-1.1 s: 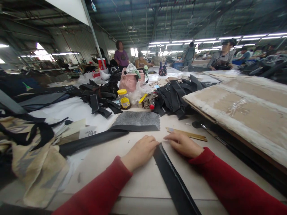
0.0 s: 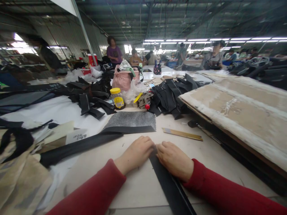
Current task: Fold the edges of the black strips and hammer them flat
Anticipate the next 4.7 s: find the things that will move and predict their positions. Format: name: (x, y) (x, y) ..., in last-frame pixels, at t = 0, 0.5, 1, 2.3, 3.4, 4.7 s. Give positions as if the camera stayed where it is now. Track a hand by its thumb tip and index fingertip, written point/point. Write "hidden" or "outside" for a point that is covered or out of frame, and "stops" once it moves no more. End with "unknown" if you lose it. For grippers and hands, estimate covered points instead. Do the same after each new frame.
black strip with folded edges: (170, 185) (168, 176) (174, 163) (173, 163) (175, 160) (172, 161)
left hand: (152, 150)/(154, 150) (153, 152)/(160, 147) (142, 151)/(144, 148) (138, 151)/(143, 146) (137, 153)/(141, 151) (160, 156)/(162, 151)
right hand: (156, 155)/(159, 158) (169, 137)/(165, 136) (185, 126)/(182, 129) (186, 124)/(182, 123) (144, 150)/(142, 150) (182, 139)/(178, 141)

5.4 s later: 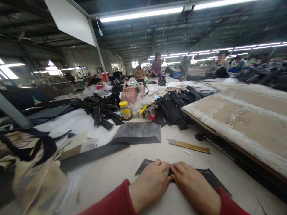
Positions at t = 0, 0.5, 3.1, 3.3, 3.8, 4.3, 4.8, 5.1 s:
black strip with folded edges: (176, 173) (181, 176) hidden hidden hidden hidden hidden hidden
left hand: (172, 179)/(170, 176) (160, 171)/(156, 172) (161, 167)/(166, 170) (161, 168)/(167, 171) outside (170, 185)/(176, 185) (152, 143)/(154, 144) (153, 142)/(154, 143)
right hand: (177, 176)/(171, 174) (196, 179)/(189, 167) unknown

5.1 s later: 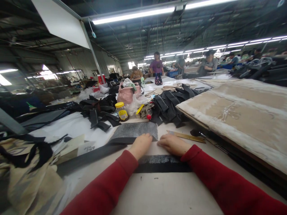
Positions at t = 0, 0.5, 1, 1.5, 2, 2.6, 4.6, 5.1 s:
narrow black insert strip: (131, 140) (131, 140) (131, 140) (131, 140) (79, 121) (133, 183) (153, 165) (150, 167)
left hand: (149, 140)/(150, 141) (150, 140)/(151, 141) (147, 137)/(151, 135) (147, 137)/(151, 136) (62, 112)/(66, 107) (145, 198)/(156, 183) (119, 168)/(115, 171) (120, 168)/(115, 171)
right hand: (160, 144)/(158, 147) (157, 144)/(156, 146) (155, 144)/(152, 143) (157, 141)/(156, 141) (157, 141)/(157, 143) (162, 160)/(157, 182) unknown

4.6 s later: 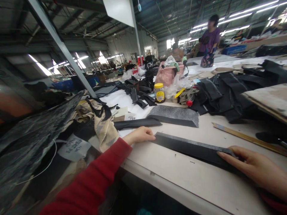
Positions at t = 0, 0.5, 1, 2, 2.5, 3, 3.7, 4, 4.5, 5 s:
black fabric strip with grey glued face: (191, 146) (186, 145) (185, 145) (191, 147) (182, 146) (181, 146) (179, 145) stops
narrow black insert strip: (189, 149) (186, 149) (186, 149) (195, 150) (185, 149) (185, 149) (180, 148) stops
left hand: (156, 139)/(151, 140) (156, 139)/(151, 140) (156, 138)/(154, 136) (190, 149)/(192, 150) (228, 168)/(232, 170) (229, 169)/(236, 172) (226, 172)/(240, 174) (225, 172)/(239, 173) (227, 168)/(239, 164) (231, 170)/(234, 170)

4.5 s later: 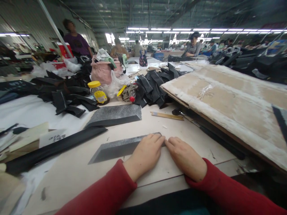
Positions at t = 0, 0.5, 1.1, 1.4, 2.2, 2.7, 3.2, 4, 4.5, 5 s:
black fabric strip with grey glued face: (127, 146) (128, 146) (128, 148) (124, 147) (126, 147) (126, 146) (128, 146) (131, 142) (137, 142) (137, 141)
narrow black insert strip: (126, 150) (127, 149) (125, 150) (118, 152) (122, 149) (120, 149) (120, 149) (125, 145) (142, 144) (144, 144)
left hand: (160, 147)/(166, 139) (163, 147)/(165, 145) (159, 141)/(161, 141) (158, 138)/(158, 134) (156, 138)/(156, 135) (157, 135)/(156, 134) (151, 136)/(155, 134) (152, 137)/(153, 139) (141, 138)/(147, 136) (144, 140)/(148, 141)
right hand: (171, 146)/(166, 147) (173, 147)/(167, 150) (175, 151)/(169, 152) (172, 141)/(166, 143) (162, 124)/(160, 125) (157, 135)/(156, 138) (160, 133)/(156, 134) (162, 136)/(159, 139) (157, 137)/(159, 139) (152, 139)/(152, 142)

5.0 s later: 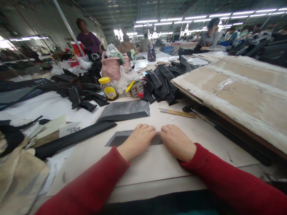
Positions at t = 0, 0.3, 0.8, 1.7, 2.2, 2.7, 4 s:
narrow black insert strip: (152, 140) (151, 140) (152, 139) (146, 140) (143, 141) (142, 140) (139, 142)
left hand: (152, 136)/(157, 137) (150, 135)/(154, 129) (150, 133)/(154, 132) (140, 135)/(146, 132) (139, 136)/(145, 134) (130, 134)/(135, 133) (124, 138)/(131, 138)
right hand: (161, 136)/(161, 139) (161, 135)/(164, 135) (166, 135)/(155, 133) (156, 136)/(148, 134) (146, 137)/(147, 139) (147, 136)/(138, 133) (137, 138)/(134, 139)

